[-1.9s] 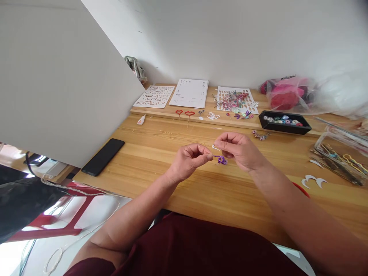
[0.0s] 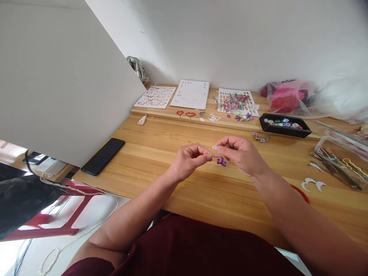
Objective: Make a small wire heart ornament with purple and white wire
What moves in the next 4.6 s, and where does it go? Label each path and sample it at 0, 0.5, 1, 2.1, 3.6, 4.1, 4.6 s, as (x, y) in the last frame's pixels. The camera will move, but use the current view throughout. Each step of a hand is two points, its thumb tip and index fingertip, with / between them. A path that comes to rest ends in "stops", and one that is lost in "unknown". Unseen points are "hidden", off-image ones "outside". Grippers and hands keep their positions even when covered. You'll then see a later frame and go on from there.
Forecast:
purple thread-wrapped wire ornament: (220, 159) (212, 144) (216, 156) (219, 151) (213, 155) (217, 160) (214, 145)
left hand: (213, 156)/(210, 157) (206, 144)/(203, 146) (215, 152)/(211, 155) (211, 134)/(210, 145) (211, 155)/(209, 157) (210, 157)/(208, 157) (206, 144)/(203, 147)
right hand: (214, 147)/(217, 150) (210, 153)/(213, 157) (218, 151)/(217, 152) (220, 151)/(220, 152) (215, 154)/(214, 155) (211, 152)/(213, 155) (206, 152)/(210, 154)

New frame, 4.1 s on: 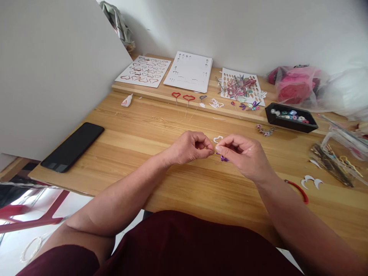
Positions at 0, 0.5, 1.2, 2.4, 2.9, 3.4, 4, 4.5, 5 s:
purple thread-wrapped wire ornament: (223, 158) (221, 140) (218, 148) (222, 139) (213, 141) (221, 133) (218, 130) (215, 138) (212, 137)
left hand: (214, 153)/(210, 152) (211, 138)/(206, 140) (207, 142)/(206, 144) (209, 137)/(206, 140) (207, 140)/(207, 143) (208, 132)/(204, 136) (210, 132)/(203, 133) (212, 137)/(206, 137) (212, 132)/(206, 135)
right hand: (216, 148)/(218, 151) (210, 148)/(214, 149) (215, 143)/(215, 143) (214, 144)/(216, 143) (214, 144)/(216, 148) (213, 142)/(216, 144) (206, 147)/(210, 150) (215, 136)/(216, 138) (214, 134)/(215, 135)

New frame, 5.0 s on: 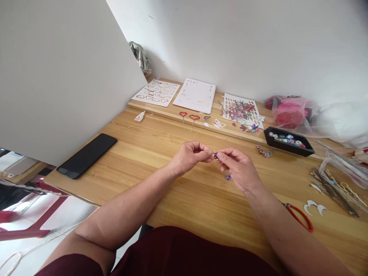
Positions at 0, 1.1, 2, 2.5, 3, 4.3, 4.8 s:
purple thread-wrapped wire ornament: (216, 156) (224, 165) (224, 166) (220, 157) (226, 160) (257, 202) (241, 188)
left hand: (216, 152)/(210, 153) (218, 161)/(214, 161) (219, 160)/(213, 162) (214, 153)/(208, 155) (219, 156)/(212, 158) (247, 197)/(235, 194) (231, 184)/(227, 186)
right hand: (217, 154)/(218, 154) (222, 148)/(220, 147) (218, 147)/(219, 149) (219, 167)/(220, 172) (217, 165)/(220, 166) (246, 181)/(246, 184) (241, 203)/(240, 207)

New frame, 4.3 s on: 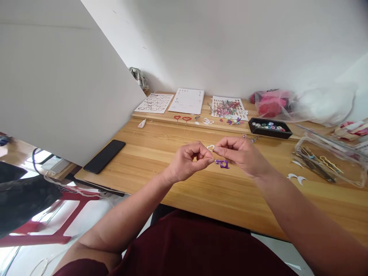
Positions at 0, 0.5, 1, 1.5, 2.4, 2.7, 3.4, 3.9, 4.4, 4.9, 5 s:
purple thread-wrapped wire ornament: (223, 163) (214, 158) (215, 156) (218, 165) (218, 165) (213, 156) (217, 161) (212, 151) (211, 153) (213, 161) (213, 161)
left hand: (215, 160)/(209, 161) (208, 157)/(206, 159) (206, 154)/(202, 157) (211, 162)/(206, 164) (210, 162)/(206, 163) (205, 152)/(201, 156) (209, 158)/(203, 161) (203, 149)/(200, 153) (201, 152)/(199, 155) (205, 156)/(201, 159) (205, 155)/(201, 159)
right hand: (214, 149)/(217, 154) (212, 165)/(214, 170) (208, 166)/(211, 167) (210, 150)/(215, 155) (208, 150)/(213, 154) (205, 162)/(210, 165) (208, 149)/(211, 152) (208, 164)/(211, 170) (210, 163)/(211, 166) (209, 148)/(210, 152) (210, 148)/(211, 151)

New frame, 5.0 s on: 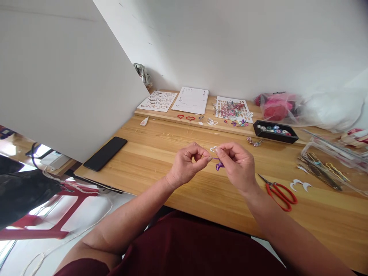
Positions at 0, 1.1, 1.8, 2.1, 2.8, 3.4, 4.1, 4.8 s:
purple thread-wrapped wire ornament: (219, 164) (219, 165) (223, 156) (222, 153) (226, 150) (225, 152) stops
left hand: (211, 157)/(207, 161) (212, 160)/(208, 162) (214, 151)/(210, 152) (218, 150)/(210, 151) (222, 147)/(216, 150) (218, 149)/(214, 152) (218, 156)/(215, 154) (216, 153)/(213, 155)
right hand: (217, 150)/(217, 153) (217, 157)/(219, 162) (213, 161)/(211, 162) (222, 159)/(223, 147) (219, 151)/(218, 149) (216, 151)/(218, 154) stops

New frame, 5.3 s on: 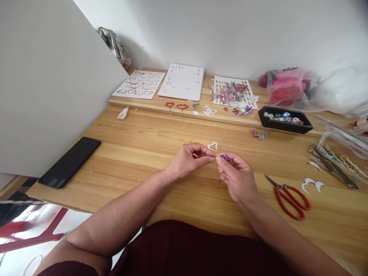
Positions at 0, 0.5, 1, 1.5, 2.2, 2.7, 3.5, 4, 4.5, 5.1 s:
purple thread-wrapped wire ornament: (225, 157) (224, 158) (223, 157) (223, 156) (223, 164) (217, 153) (217, 151) (224, 162) (216, 154) (216, 147)
left hand: (216, 158)/(212, 157) (217, 158)/(211, 160) (216, 156)/(211, 158) (214, 155)/(210, 157) (215, 161)/(211, 162) (209, 150)/(206, 152) (208, 150)/(205, 151) (214, 157)/(210, 158) (207, 152)/(207, 153) (206, 145)/(203, 148)
right hand: (217, 158)/(218, 157) (216, 158)/(217, 157) (216, 158)/(217, 157) (214, 159)/(216, 152) (216, 151)/(220, 154) (210, 169)/(215, 177) (214, 164)/(217, 171) (214, 148)/(219, 152) (213, 162)/(218, 170) (207, 166)/(215, 172)

